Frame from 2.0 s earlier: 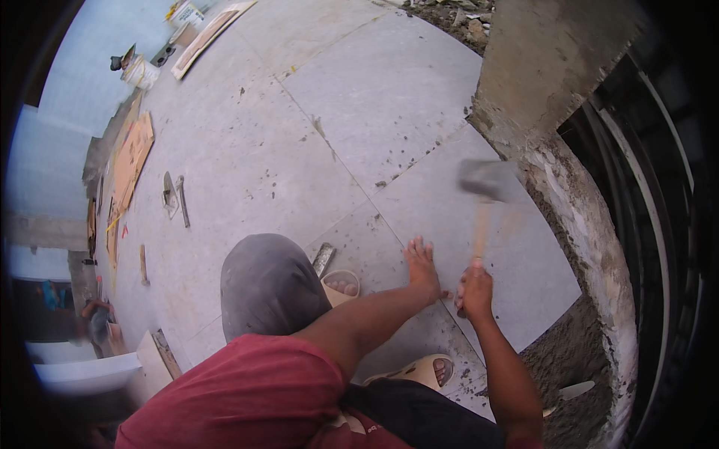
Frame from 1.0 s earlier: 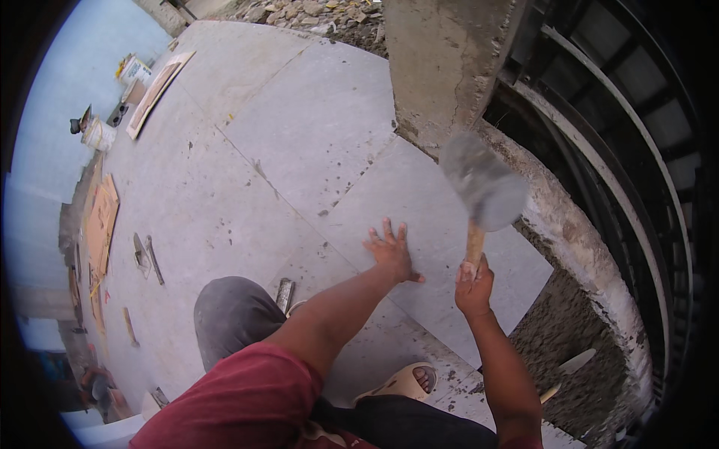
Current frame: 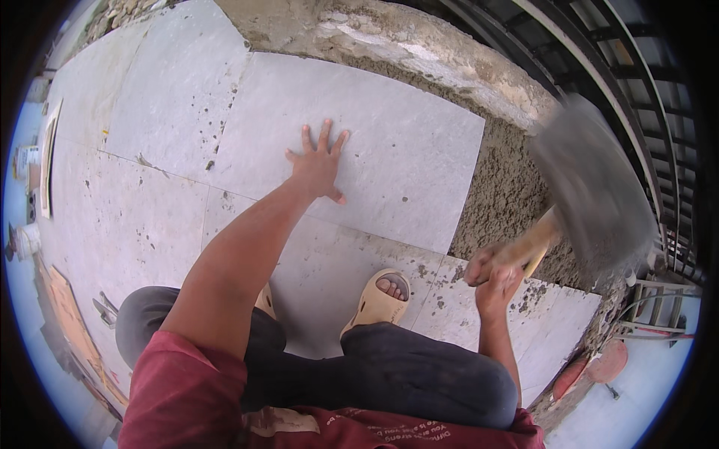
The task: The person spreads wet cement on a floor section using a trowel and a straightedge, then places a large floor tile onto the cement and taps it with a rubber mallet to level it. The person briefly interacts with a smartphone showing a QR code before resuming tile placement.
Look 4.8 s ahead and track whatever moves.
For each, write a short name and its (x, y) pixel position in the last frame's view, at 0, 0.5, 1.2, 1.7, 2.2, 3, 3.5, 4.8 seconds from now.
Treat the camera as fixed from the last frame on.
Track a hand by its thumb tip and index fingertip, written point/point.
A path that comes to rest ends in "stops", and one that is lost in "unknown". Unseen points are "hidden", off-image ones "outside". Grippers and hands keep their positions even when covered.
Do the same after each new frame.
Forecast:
rubber mallet with wooden handle: (575, 208) (564, 263) (485, 107) (485, 193) (634, 265) (542, 194) (435, 186) (418, 194)
pointed trowel with yellow handle: (536, 260) (536, 260) (536, 260) (536, 260) (536, 260) (536, 260) (536, 260) (507, 260)
left hand: (341, 203)/(344, 132) (344, 203)/(346, 131) (321, 202)/(339, 135) (297, 203)/(314, 134) (351, 213)/(365, 142) (361, 215)/(364, 144) (357, 211)/(352, 141) (349, 211)/(329, 140)
right hand: (488, 262)/(474, 261) (476, 249)/(469, 249) (482, 203)/(471, 219) (470, 264)/(460, 264) (525, 273)/(497, 269) (502, 264)/(484, 271) (431, 256)/(440, 263) (468, 283)/(464, 291)

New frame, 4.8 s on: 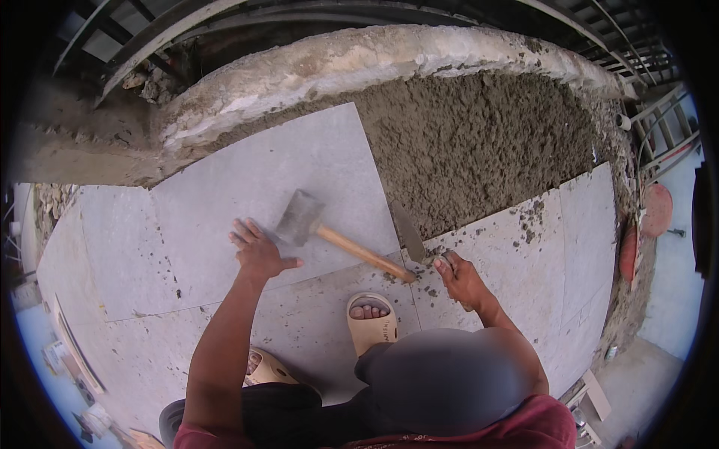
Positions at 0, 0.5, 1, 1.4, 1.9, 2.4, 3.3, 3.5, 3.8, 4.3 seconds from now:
rubber mallet with wooden handle: (317, 228) (317, 228) (317, 228) (317, 228) (317, 228) (317, 228) (518, 268) (371, 198) (403, 235) (353, 158)
pointed trowel with yellow handle: (415, 244) (432, 201) (398, 201) (418, 169) (395, 130) (414, 140) (465, 170) stops
left hand: (298, 266)/(244, 221) (299, 265)/(244, 222) (299, 266)/(245, 223) (300, 265)/(245, 222) (303, 267)/(249, 222) (303, 206)/(272, 176) (324, 268)/(289, 204) unknown
right hand: (437, 262)/(445, 268) (453, 218)/(462, 221) (417, 214)/(427, 215) (438, 185)/(445, 192) (412, 142)/(426, 145) (415, 209)/(423, 191) (434, 282)/(434, 279) (422, 258)/(431, 269) (429, 272)/(433, 279) (397, 208)/(408, 222)

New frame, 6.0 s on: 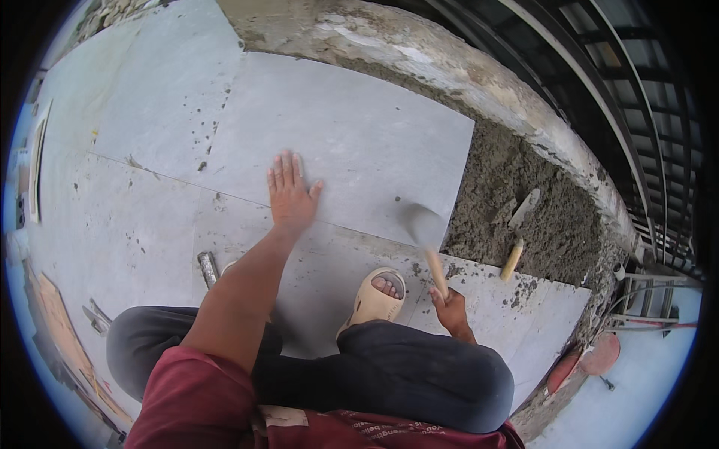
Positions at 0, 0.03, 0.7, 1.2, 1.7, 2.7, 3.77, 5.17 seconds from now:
rubber mallet with wooden handle: (427, 240) (441, 243) (596, 105) (422, 74) (579, 104) (547, 137) (534, 267) (464, 166)
left hand: (314, 180)/(290, 155) (313, 180)/(288, 155) (302, 195)/(258, 173) unknown
right hand: (443, 289)/(447, 293) (442, 286)/(446, 295) (502, 187)/(465, 190) (390, 172)/(388, 187) (465, 193)/(444, 200) (456, 202)/(440, 203) (467, 274)/(458, 260) (442, 213)/(440, 216)

